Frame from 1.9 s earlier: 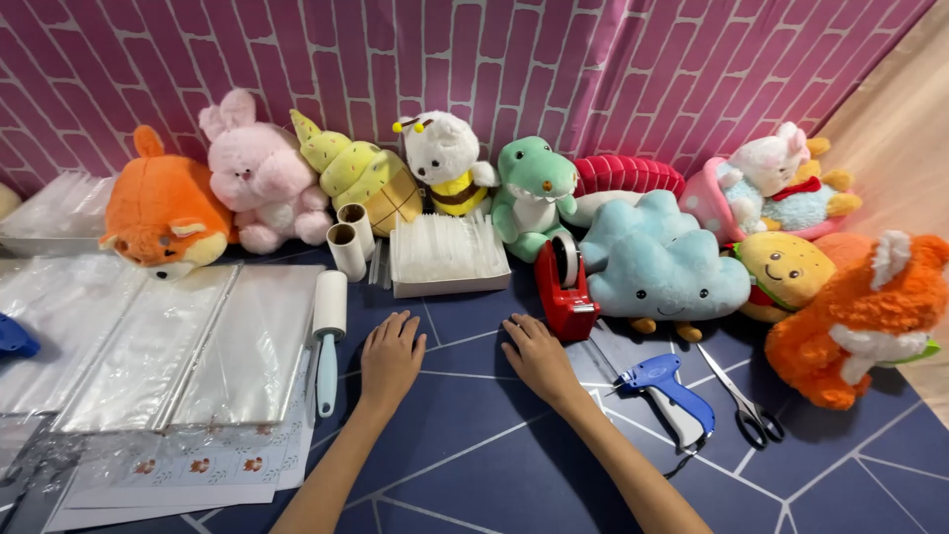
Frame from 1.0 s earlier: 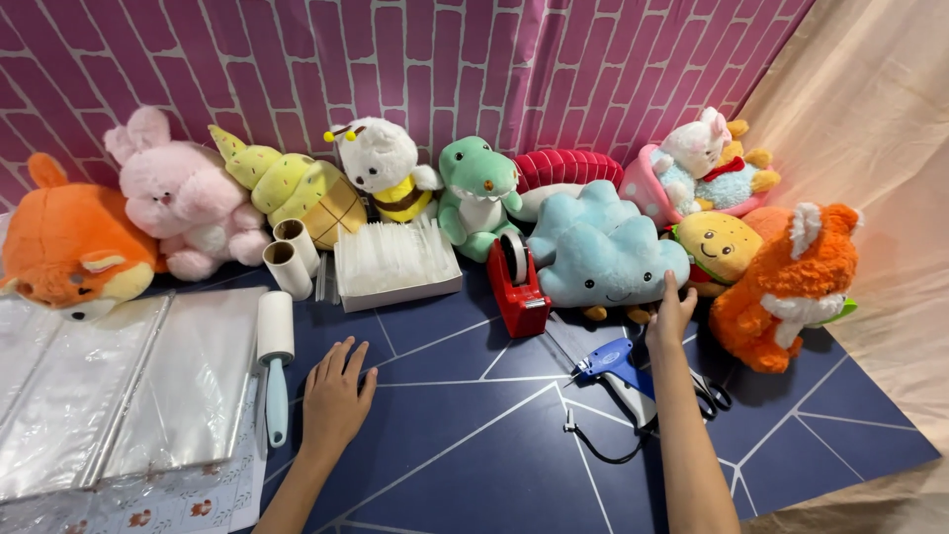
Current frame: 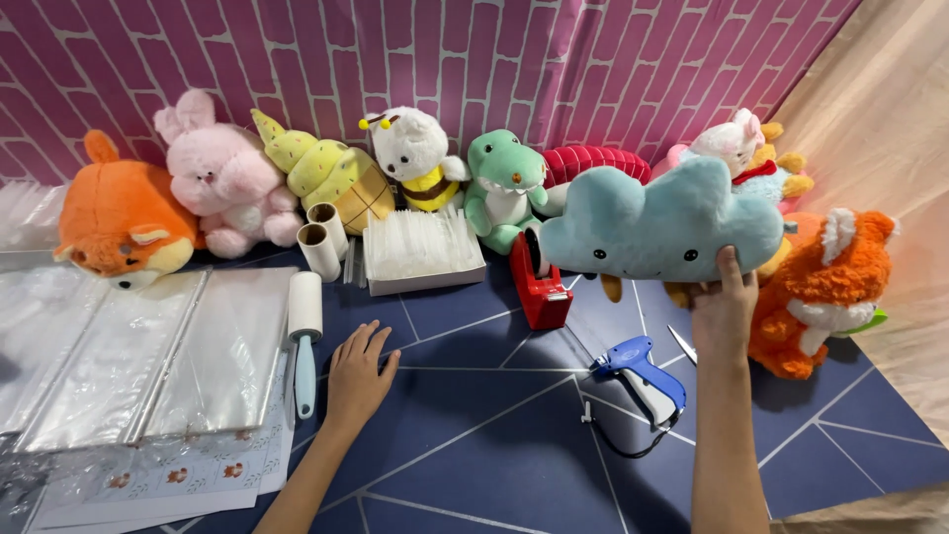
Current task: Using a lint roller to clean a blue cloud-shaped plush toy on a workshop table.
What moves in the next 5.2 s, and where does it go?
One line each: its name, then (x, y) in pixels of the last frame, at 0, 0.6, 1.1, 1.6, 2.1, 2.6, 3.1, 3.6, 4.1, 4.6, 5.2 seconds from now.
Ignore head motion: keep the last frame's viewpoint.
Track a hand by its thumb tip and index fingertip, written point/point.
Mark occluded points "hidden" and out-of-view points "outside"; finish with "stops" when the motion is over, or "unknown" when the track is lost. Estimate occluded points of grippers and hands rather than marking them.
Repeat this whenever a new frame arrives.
blue cloud plush toy: (661, 227) (455, 303) (444, 307) (407, 304) (277, 289) (195, 306) (284, 282) (431, 283) (446, 287) (437, 293) (436, 303)
lint roller with light blue handle: (305, 326) (305, 326) (305, 326) (305, 326) (305, 326) (297, 332) (349, 331) (505, 348) (548, 352) (528, 309) (499, 303)
left hand: (398, 351)/(389, 333) (361, 342)/(373, 311) (403, 334)/(378, 312) (356, 345)/(333, 320) (223, 340)/(201, 332) (144, 365)/(116, 363) (236, 335)/(212, 326) (383, 314)/(367, 300) (391, 316)/(382, 291) (393, 317)/(382, 297) (392, 324)/(382, 309)
right hand: (727, 241)/(735, 232) (514, 291)/(512, 283) (511, 302)/(508, 298) (489, 302)/(484, 287) (365, 379)/(355, 366) (299, 400)/(297, 376) (376, 379)/(376, 347) (524, 381)/(522, 378) (578, 375)/(577, 382) (545, 355)/(541, 345) (510, 332)/(514, 347)

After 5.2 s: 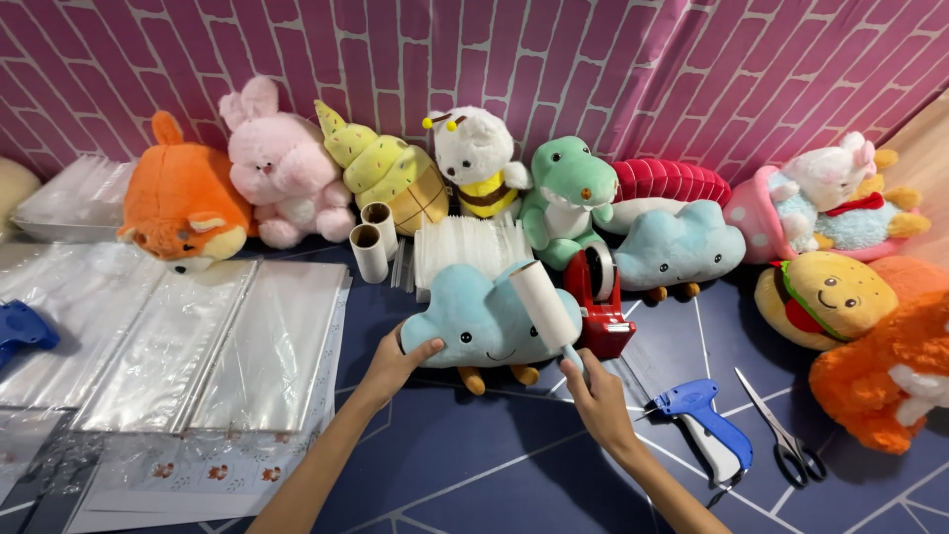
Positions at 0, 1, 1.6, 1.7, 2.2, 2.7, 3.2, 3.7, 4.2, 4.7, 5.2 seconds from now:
lint roller with light blue handle: (556, 329) (505, 367) (503, 370) (498, 373) (560, 326) (564, 325) (511, 377) (501, 396) (508, 380) (569, 341) (588, 334)
left hand: (441, 341)/(429, 319) (451, 340)/(433, 330) (441, 342)/(432, 325) (440, 342)/(431, 326) (450, 344)/(431, 328) (447, 336)/(433, 331) (440, 339)/(437, 326) (441, 343)/(429, 349) (443, 333)/(431, 340) stops
right hand: (565, 363)/(567, 377) (524, 388)/(531, 387) (520, 392)/(522, 371) (518, 394)/(518, 370) (567, 349)/(564, 353) (567, 346)/(567, 351) (525, 390)/(527, 380) (513, 403)/(522, 401) (517, 393)/(526, 395) (565, 362)/(565, 370) (585, 353)/(578, 369)

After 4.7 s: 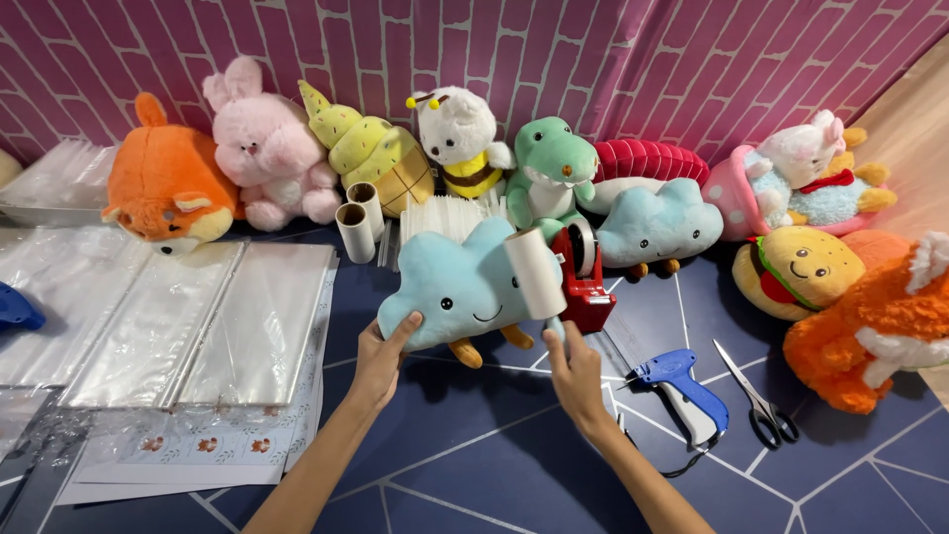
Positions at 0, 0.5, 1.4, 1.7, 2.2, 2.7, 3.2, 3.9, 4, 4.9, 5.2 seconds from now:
blue cloud plush toy: (470, 288) (464, 285) (461, 279) (455, 282) (462, 272) (446, 272) (446, 273) (446, 280) (444, 280) (469, 296) (466, 303)
lint roller with light blue handle: (544, 300) (561, 295) (490, 334) (555, 295) (492, 337) (572, 290) (552, 296) (565, 294) (554, 298) (508, 332) (562, 293)
left hand: (427, 309)/(416, 316) (424, 307)/(409, 313) (403, 311)/(404, 305) (411, 304)/(402, 315) (410, 300)/(402, 314) (392, 300)/(383, 310) (402, 305)/(390, 312) (399, 309)/(389, 308) (396, 307)/(387, 306) (411, 326)/(410, 313) (424, 324)/(412, 318)
right hand: (547, 334)/(547, 342) (566, 325)/(560, 341) (509, 368)/(519, 373) (562, 328)/(558, 340) (512, 365)/(522, 363) (573, 320)/(569, 336) (561, 328)/(559, 339) (570, 322)/(569, 339) (561, 329)/(561, 341) (530, 364)/(537, 359) (571, 326)/(573, 338)

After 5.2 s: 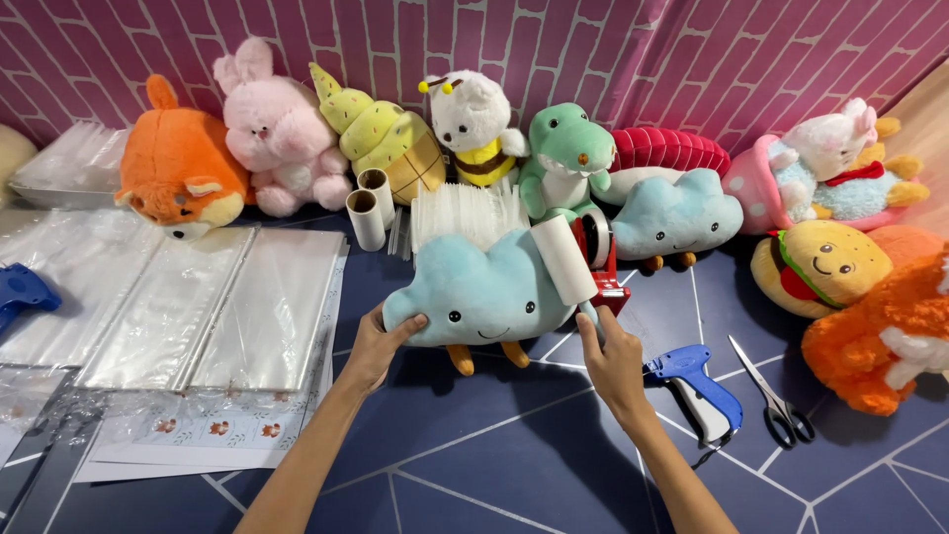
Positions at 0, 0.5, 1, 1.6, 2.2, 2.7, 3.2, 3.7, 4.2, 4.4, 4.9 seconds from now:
blue cloud plush toy: (477, 294) (476, 290) (482, 287) (484, 286) (484, 284) (472, 274) stops
lint roller with light blue handle: (575, 285) (569, 283) (516, 323) (519, 315) (505, 327) (492, 332) (557, 293) (574, 286) (510, 327) (586, 280) (502, 332)
left hand: (434, 314)/(422, 308) (433, 313)/(422, 310) (434, 307)/(425, 311) (438, 308)/(428, 311) (436, 307)/(425, 311) (419, 304)/(417, 296) (419, 291)/(411, 301) (423, 293)/(415, 305) (417, 305)/(422, 296) (429, 300)/(419, 306) (429, 299)/(418, 304)
right hand: (583, 318)/(585, 331) (577, 318)/(575, 327) (525, 352)/(530, 354) (529, 345)/(533, 354) (521, 357)/(521, 361) (509, 364)/(519, 372) (561, 325)/(557, 338) (576, 320)/(568, 335) (526, 357)/(531, 363) (590, 312)/(581, 332) (520, 358)/(524, 369)

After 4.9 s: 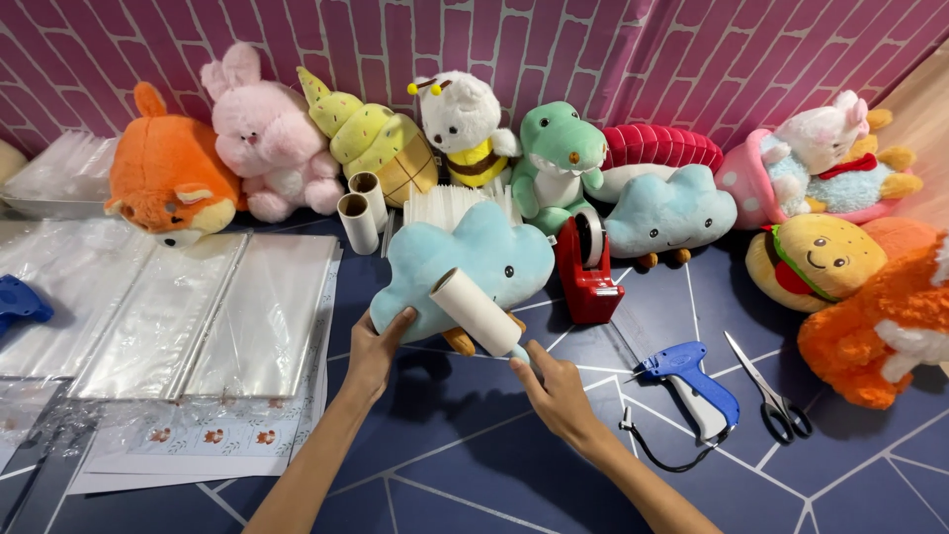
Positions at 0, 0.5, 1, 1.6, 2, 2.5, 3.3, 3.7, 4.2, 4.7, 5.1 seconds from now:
blue cloud plush toy: (464, 273) (469, 291) (472, 295) (481, 299) (480, 299) (480, 297) (476, 300) (469, 312) (463, 318) (454, 284) (457, 292)
lint roller with light blue handle: (497, 332) (522, 293) (531, 286) (508, 313) (499, 307) (460, 325) (498, 311) (482, 330) (478, 332) (447, 387) (486, 357)
left hand: (421, 302)/(411, 306) (436, 320)/(417, 304) (433, 322)/(416, 302) (435, 323)/(427, 308) (440, 321)/(429, 314) (441, 322)/(428, 316) (435, 325)/(419, 304) (427, 300)/(400, 289) (423, 315)/(408, 288) (399, 297)/(392, 300) (405, 303)/(394, 306)
right hand: (515, 358)/(520, 369) (537, 327)/(550, 345) (547, 317)/(562, 340) (522, 349)/(518, 357) (509, 342)/(512, 344) (480, 361)/(491, 362) (510, 344)/(518, 340) (501, 358)/(506, 347) (499, 361)/(503, 346) (479, 413)/(500, 411) (510, 389)/(520, 388)

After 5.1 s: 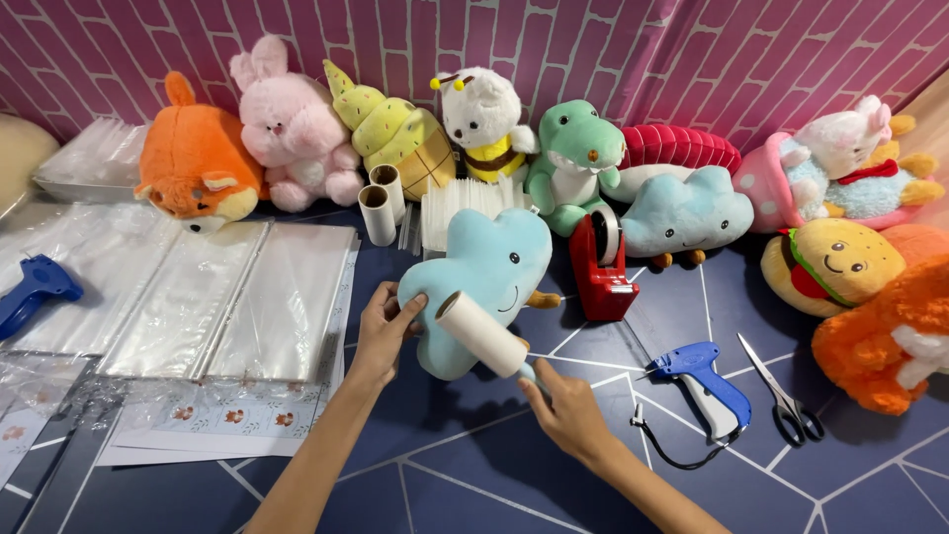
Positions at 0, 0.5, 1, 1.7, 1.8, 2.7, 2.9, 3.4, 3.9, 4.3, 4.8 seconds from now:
blue cloud plush toy: (474, 286) (454, 248) (459, 254) (468, 261) (473, 261) (478, 281) (481, 286) (482, 295) (475, 295) (471, 293) (479, 300)
lint roller with light blue handle: (501, 352) (522, 319) (537, 322) (543, 319) (530, 315) (518, 350) (539, 312) (557, 301) (570, 307) (522, 359) (501, 356)
right hand: (524, 384)/(534, 383) (540, 350)/(544, 354) (553, 348)/(559, 351) (558, 344)/(565, 348) (546, 341)/(555, 341) (542, 371)/(550, 366) (554, 340)/(560, 342) (570, 328)/(574, 334) (580, 337)/(584, 337) (549, 376)/(556, 370) (524, 382)/(536, 378)

